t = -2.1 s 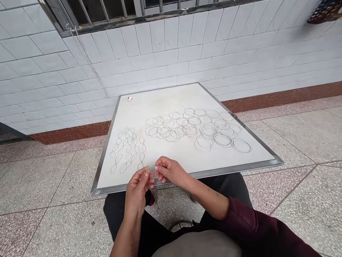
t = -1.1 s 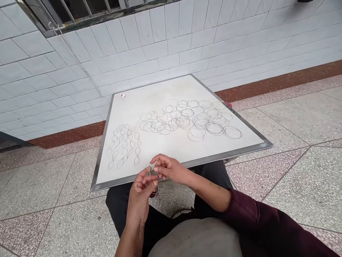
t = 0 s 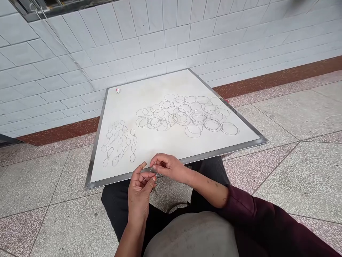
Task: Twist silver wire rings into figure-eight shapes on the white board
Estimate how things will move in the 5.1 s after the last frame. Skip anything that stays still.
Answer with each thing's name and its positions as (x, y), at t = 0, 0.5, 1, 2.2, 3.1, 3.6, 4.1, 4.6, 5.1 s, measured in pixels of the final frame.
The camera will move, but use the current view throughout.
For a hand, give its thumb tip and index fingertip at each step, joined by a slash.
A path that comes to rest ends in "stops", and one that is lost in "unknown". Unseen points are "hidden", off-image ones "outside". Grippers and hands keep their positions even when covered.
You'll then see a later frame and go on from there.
left hand: (155, 176)/(145, 164) (156, 176)/(146, 164) (157, 174)/(147, 164) (150, 172)/(144, 166) (149, 172)/(147, 165) (150, 173)/(144, 164) (154, 171)/(147, 162) (156, 170)/(152, 160) (157, 167)/(153, 161)
right hand: (154, 169)/(151, 169) (157, 172)/(155, 171) (157, 170)/(156, 172) (154, 170)/(153, 168) (154, 171)/(156, 172) (154, 174)/(156, 175) (153, 173)/(156, 174) (154, 173)/(157, 174) (156, 170)/(157, 171)

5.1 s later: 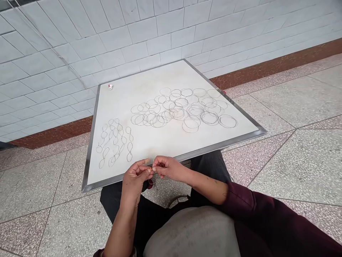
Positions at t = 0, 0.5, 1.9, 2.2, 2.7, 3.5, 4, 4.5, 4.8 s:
thin silver wire ring: (151, 172) (152, 172) (152, 166) (152, 166) (152, 165) (153, 165) (153, 164) stops
left hand: (153, 167)/(149, 161) (152, 167)/(148, 159) (152, 163)/(147, 157) (151, 163)/(145, 157) (151, 163)/(143, 156) (152, 164)/(144, 155) (149, 158)/(146, 151) (147, 158)/(142, 153) (146, 157)/(142, 152)
right hand: (153, 169)/(155, 170) (154, 170)/(156, 171) (153, 165)/(156, 166) (153, 164)/(155, 166) (152, 163)/(157, 165) (153, 163)/(156, 165) (157, 164)/(157, 165) stops

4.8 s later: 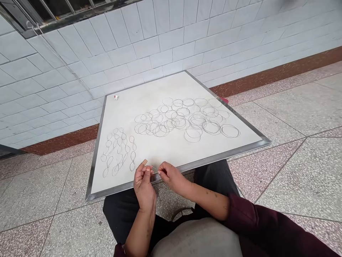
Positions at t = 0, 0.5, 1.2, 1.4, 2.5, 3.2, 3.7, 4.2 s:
left hand: (149, 167)/(145, 162) (155, 170)/(147, 161) (156, 171)/(150, 166) (156, 171)/(152, 166) (155, 172)/(150, 165) (153, 171)/(147, 165) (156, 172)/(151, 166) (152, 172)/(145, 165)
right hand: (160, 173)/(160, 174) (159, 169)/(161, 172) (156, 170)/(159, 172) (155, 170)/(158, 172) (156, 173)/(159, 170) (155, 177)/(159, 171) stops

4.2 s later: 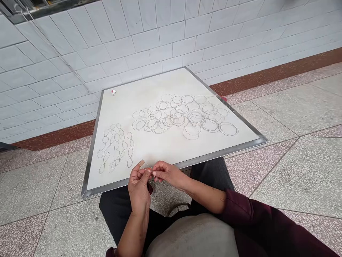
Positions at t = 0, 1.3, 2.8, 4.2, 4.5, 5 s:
thin silver wire ring: (151, 173) (152, 172) (150, 174) (143, 166) stops
left hand: (150, 168)/(143, 162) (151, 168)/(145, 162) (146, 168)/(139, 158) (144, 165)/(134, 154) stops
right hand: (152, 173)/(154, 173) (155, 172)/(154, 174) (153, 175)/(149, 174) (144, 164)/(144, 165) (143, 160)/(144, 161) (142, 159)/(143, 159)

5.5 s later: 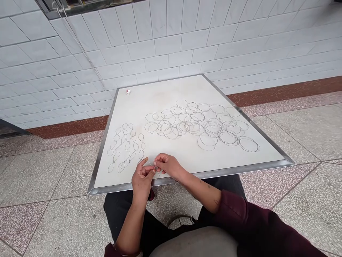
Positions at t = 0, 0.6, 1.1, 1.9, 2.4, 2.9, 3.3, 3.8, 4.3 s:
thin silver wire ring: (155, 168) (157, 173) (159, 178) (159, 183) stops
left hand: (156, 168)/(148, 158) (157, 173)/(150, 162) (161, 178)/(152, 165) (161, 184)/(152, 169) (159, 184)/(152, 171) (160, 184)/(151, 170) (160, 183)/(152, 169) (162, 184)/(156, 170) (160, 182)/(155, 170)
right hand: (154, 164)/(155, 164) (155, 168)/(157, 168) (156, 172)/(160, 172) (158, 179)/(159, 178) stops

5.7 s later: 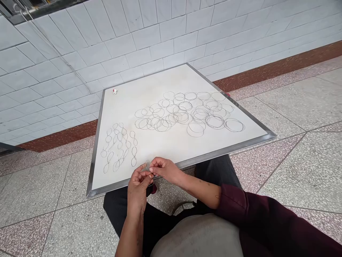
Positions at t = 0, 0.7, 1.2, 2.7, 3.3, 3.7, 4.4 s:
thin silver wire ring: (150, 173) (150, 173) (150, 173) (149, 170) (144, 164) (144, 160) (140, 159)
left hand: (152, 173)/(146, 165) (152, 172)/(148, 165) (152, 173)/(150, 164) (152, 171)/(147, 162) (145, 169)/(138, 161) (144, 170)/(137, 160) (138, 168)/(134, 159)
right hand: (148, 170)/(152, 169) (149, 169)/(151, 169) (148, 169)/(150, 168) (147, 166)/(150, 165) (143, 158)/(146, 157) (141, 157)/(146, 154) (144, 157)/(144, 155)

